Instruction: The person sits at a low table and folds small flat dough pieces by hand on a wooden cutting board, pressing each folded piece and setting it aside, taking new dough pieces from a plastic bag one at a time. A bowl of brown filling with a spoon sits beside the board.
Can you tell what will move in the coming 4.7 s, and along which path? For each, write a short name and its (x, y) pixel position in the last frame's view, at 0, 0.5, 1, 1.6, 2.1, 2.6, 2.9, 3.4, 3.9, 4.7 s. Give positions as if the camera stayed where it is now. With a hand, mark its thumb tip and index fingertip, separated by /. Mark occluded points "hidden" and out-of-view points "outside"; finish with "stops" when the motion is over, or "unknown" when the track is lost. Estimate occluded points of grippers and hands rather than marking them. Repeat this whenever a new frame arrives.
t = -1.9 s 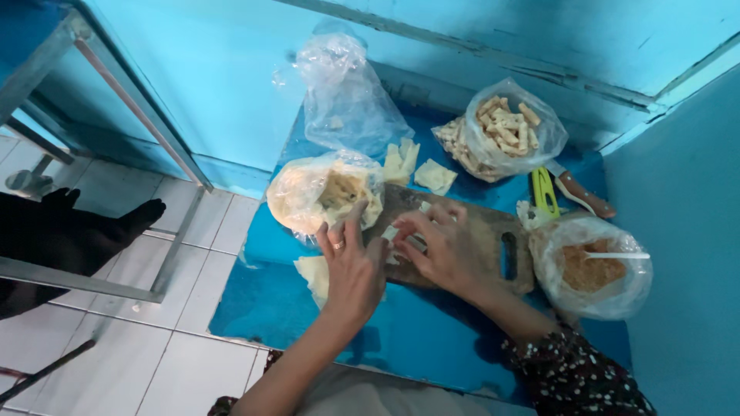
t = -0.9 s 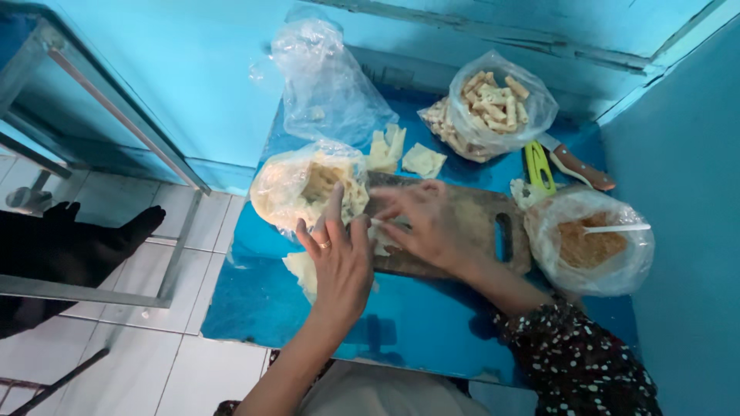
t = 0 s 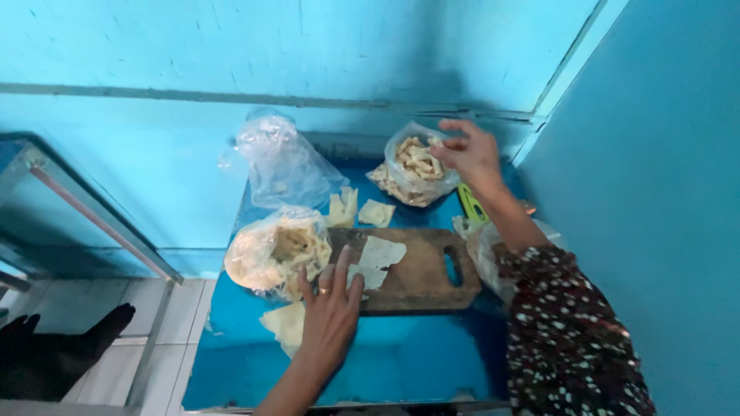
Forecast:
left hand: (353, 296)/(354, 283) (353, 301)/(355, 290) (337, 294)/(338, 278) (356, 300)/(339, 293) (349, 302)/(340, 294) (350, 300)/(346, 292) (358, 305)/(356, 300) (360, 300)/(362, 284) (364, 297)/(363, 281) (364, 292)/(356, 285)
right hand: (428, 148)/(436, 123) (498, 190)/(494, 156) (497, 275)/(487, 244) (471, 253)/(479, 218) (369, 298)/(362, 276) (389, 272)/(383, 257) (393, 284)/(389, 256) (392, 286)/(384, 257) (384, 286)/(381, 251) (376, 289)/(371, 257)

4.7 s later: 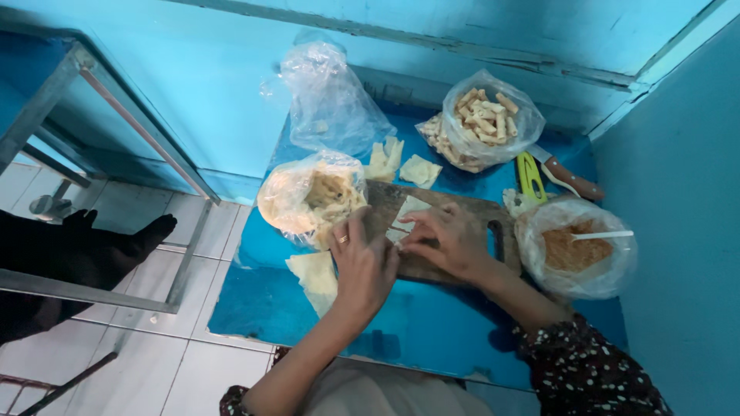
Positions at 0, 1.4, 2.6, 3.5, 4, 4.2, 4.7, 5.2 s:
ragged dough wrapper: (395, 237) (390, 245) hidden (400, 237) (387, 246) (383, 249) (391, 258) (396, 260)
left hand: (393, 250)/(386, 243) (386, 260)/(383, 251) (381, 242)/(383, 218) (390, 258)/(386, 229) (387, 256)/(380, 242) (384, 264)/(379, 247) (381, 271)/(379, 261) (388, 270)/(387, 263)
right hand: (406, 250)/(406, 217) (400, 260)/(402, 251) (392, 227)/(402, 217) (412, 240)/(404, 208) (415, 257)/(406, 209) (404, 255)/(401, 218) (407, 253)/(397, 217) (400, 261)/(406, 218)

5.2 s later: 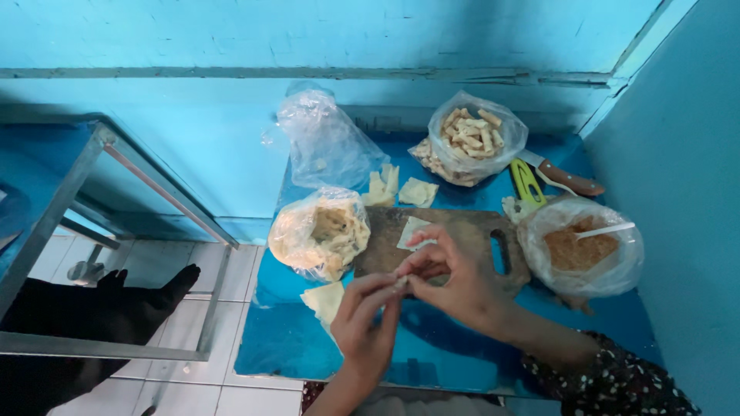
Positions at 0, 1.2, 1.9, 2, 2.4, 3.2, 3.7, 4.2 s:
ragged dough wrapper: (401, 282) (401, 281) (389, 273) (391, 274) (461, 162) hidden hidden hidden
flat square dough wrapper: (416, 233) (416, 233) (416, 233) (416, 233) (416, 233) (383, 227) (441, 233) (425, 262)
left hand: (398, 292)/(395, 285) (396, 294)/(396, 284) (392, 280)/(380, 266) (395, 280)/(383, 263) (378, 277)/(358, 244) (354, 256)/(353, 247) (362, 259)/(361, 249) (392, 282)/(393, 260)
right hand: (410, 282)/(409, 239) (414, 277)/(406, 238) (414, 260)/(411, 231) (407, 271)/(405, 234) (461, 165)/(466, 146) (398, 236)/(388, 221) (451, 230)/(440, 212) (446, 261)/(434, 231)

